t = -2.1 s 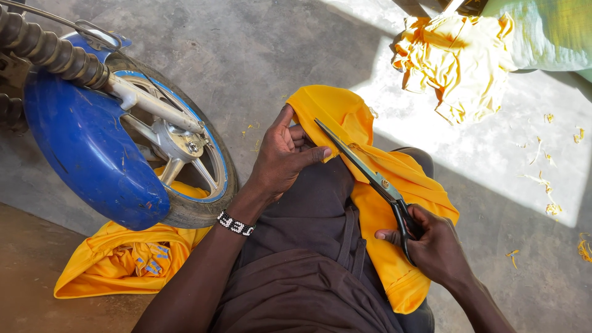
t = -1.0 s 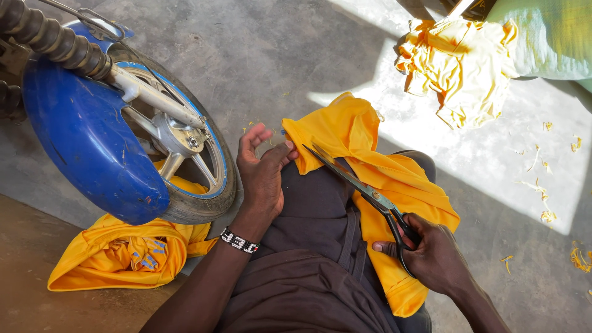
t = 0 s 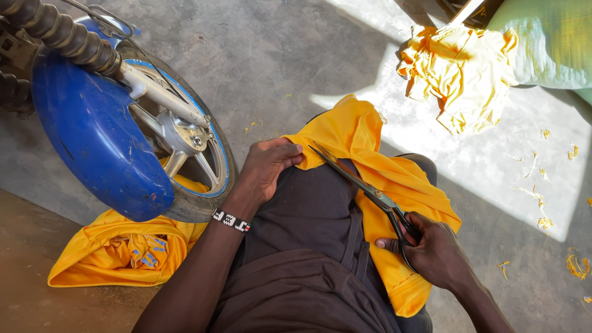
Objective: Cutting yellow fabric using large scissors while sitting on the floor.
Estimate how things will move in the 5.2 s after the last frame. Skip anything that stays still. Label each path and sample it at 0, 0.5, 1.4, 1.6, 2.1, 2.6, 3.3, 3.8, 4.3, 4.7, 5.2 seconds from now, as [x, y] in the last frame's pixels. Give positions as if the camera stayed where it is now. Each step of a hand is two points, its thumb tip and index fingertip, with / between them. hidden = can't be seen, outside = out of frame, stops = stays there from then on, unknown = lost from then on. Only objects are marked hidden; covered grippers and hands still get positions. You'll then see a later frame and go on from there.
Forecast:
large black-handled scissors: [377, 196] [389, 196] [384, 191] [382, 187] [385, 189] [380, 188] [388, 185] [391, 185] [391, 191] [387, 184] [391, 187]
yellow shirt with blue stripes: [381, 178] [385, 172] [393, 172] [394, 171] [393, 169] [392, 168] [396, 168] stops
left hand: [301, 147]/[300, 144] [334, 151]/[317, 103] [350, 158]/[332, 107] [354, 161]/[339, 110] [346, 142]/[339, 112] [350, 159]/[337, 121] [359, 153]/[352, 119] [367, 155]/[358, 119] [353, 147]/[359, 121] [363, 157]/[356, 127] [364, 160]/[359, 133]
right hand: [377, 240]/[413, 241] [380, 242]/[422, 249] [368, 244]/[416, 239] [364, 241]/[407, 233] [373, 238]/[414, 238] [365, 241]/[410, 233] [375, 233]/[416, 234] [368, 240]/[414, 233] [371, 242]/[417, 241] [372, 230]/[414, 234] [369, 241]/[414, 235]

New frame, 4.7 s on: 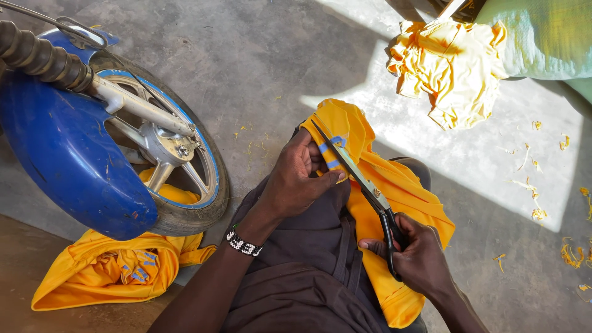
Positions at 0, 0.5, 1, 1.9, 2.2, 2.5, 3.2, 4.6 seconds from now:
large black-handled scissors: [375, 194] [379, 197] [377, 200] [371, 197] [367, 194] [372, 191] [441, 166] [441, 162]
left hand: [346, 172]/[337, 140] [348, 174]/[341, 146] [348, 175]/[333, 148] [347, 185]/[327, 164] [351, 189]/[336, 159] [324, 188]/[324, 159] [311, 139]/[315, 138] [230, 256]/[241, 226]
right hand: [360, 243]/[403, 246] [358, 253]/[404, 246] [360, 257]/[408, 249] [362, 245]/[399, 247] [351, 249]/[394, 242] [370, 232]/[406, 239] [425, 204]/[445, 206] [419, 195]/[439, 207]

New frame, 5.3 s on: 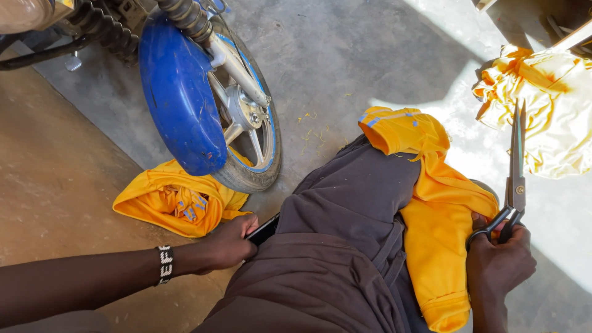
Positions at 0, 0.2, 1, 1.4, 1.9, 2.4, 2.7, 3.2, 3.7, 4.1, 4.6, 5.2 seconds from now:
large black-handled scissors: [516, 189] [518, 189] [518, 191] [518, 191] [518, 191] [518, 190] [519, 190] [523, 193] [544, 271] [515, 198] [482, 197] [479, 197]
yellow shirt with blue stripes: [435, 199] [435, 199] [435, 199] [435, 199] [435, 199] [435, 199] [435, 199] [435, 199] [413, 208] stops
black phone: [264, 230] [267, 226] [260, 240] [261, 241] [276, 222] hidden hidden hidden hidden hidden hidden hidden
left hand: [250, 250]/[247, 237] [261, 236]/[278, 224] [272, 220]/[295, 218] [271, 222]/[281, 235] [281, 227]/[288, 215] [295, 214]/[295, 188] [272, 252]/[301, 203] [338, 151]/[361, 112] [306, 172]/[325, 194] [408, 131]/[404, 118] [400, 125]/[405, 126] [404, 128]/[406, 132]
right hand: [478, 214]/[497, 233] [478, 215]/[499, 236] [480, 216]/[499, 236] [479, 216]/[500, 234] [480, 216]/[497, 235] [479, 217]/[496, 235] [482, 218]/[497, 236] [488, 224]/[500, 233] [499, 308]/[521, 313] [484, 240]/[516, 258] [482, 250]/[520, 258] [507, 260]/[517, 252]

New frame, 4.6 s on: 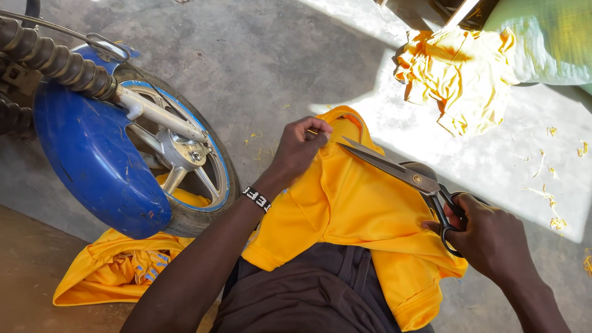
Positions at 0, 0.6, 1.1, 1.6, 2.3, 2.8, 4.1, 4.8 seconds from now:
large black-handled scissors: [416, 179] [414, 179] [420, 182] [401, 177] [427, 188] [429, 199] [426, 190] [419, 173]
yellow shirt with blue stripes: [359, 203] [360, 205] [360, 205] [359, 207] [350, 205] [347, 209] [361, 211] [354, 205]
left hand: [326, 134]/[331, 133] [330, 136]/[333, 139] [321, 140]/[328, 143] [313, 145]/[320, 148] [302, 164]/[290, 140] [280, 143]/[295, 133] [348, 141]/[352, 144] [296, 124]/[286, 91]
right hand: [429, 226]/[461, 224] [451, 230]/[456, 220] [453, 233]/[466, 225] [443, 227]/[446, 208] [420, 232]/[445, 238] [409, 244]/[418, 239] [431, 244]/[472, 234] [410, 216]/[443, 221]

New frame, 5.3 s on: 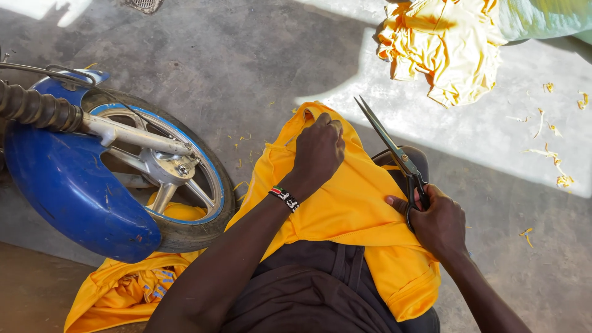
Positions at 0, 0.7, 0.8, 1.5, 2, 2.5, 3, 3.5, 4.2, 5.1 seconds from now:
large black-handled scissors: [403, 161] [407, 172] [404, 172] [401, 169] [466, 194] [416, 157] [438, 161] [437, 171] [434, 176] [428, 166]
yellow shirt with blue stripes: [347, 203] [345, 203] [344, 203] [330, 197] [345, 221] [341, 220] [350, 224] stops
left hand: [337, 141]/[337, 137] [317, 126]/[318, 130] [319, 126]/[319, 131] [287, 142]/[275, 139] [306, 137]/[300, 136] [316, 128]/[319, 132] [342, 152]/[343, 156] [348, 143]/[343, 147] [334, 146]/[338, 149] [262, 123]/[267, 119]
right hand: [392, 199]/[415, 207] [413, 216]/[444, 214] [422, 217]/[449, 215] [408, 214]/[418, 215] [460, 247]/[480, 248] [432, 209]/[474, 197] [471, 209]/[512, 191] [464, 215]/[506, 206] [471, 221]/[494, 215] [454, 207]/[476, 213]

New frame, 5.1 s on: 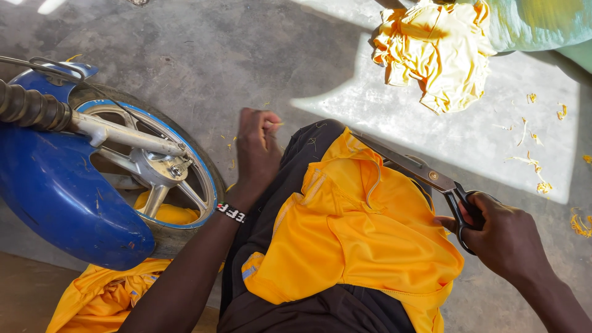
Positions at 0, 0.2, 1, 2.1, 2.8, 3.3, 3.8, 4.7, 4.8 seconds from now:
large black-handled scissors: [433, 176] [425, 167] [408, 186] [406, 198] [421, 162] [406, 133] [418, 132] [393, 109] [393, 105]
yellow shirt with blue stripes: [356, 231] [356, 231] [356, 234] [356, 234] [355, 232] [353, 228] [348, 225] stops
left hand: [270, 128]/[276, 124] [262, 137]/[250, 112] [338, 181]/[341, 167] [326, 162]/[327, 165] [342, 163]/[334, 148] [323, 169]/[324, 147] [297, 151]/[304, 140] [349, 131]/[357, 130] [346, 128]/[356, 126]
right hand: [458, 218]/[479, 224] [425, 214]/[454, 212] [416, 227]/[443, 231] [429, 241]/[457, 239] [405, 211]/[418, 209] [399, 178]/[411, 176] [403, 176]/[413, 176] [369, 157]/[391, 159] [378, 152]/[390, 154]

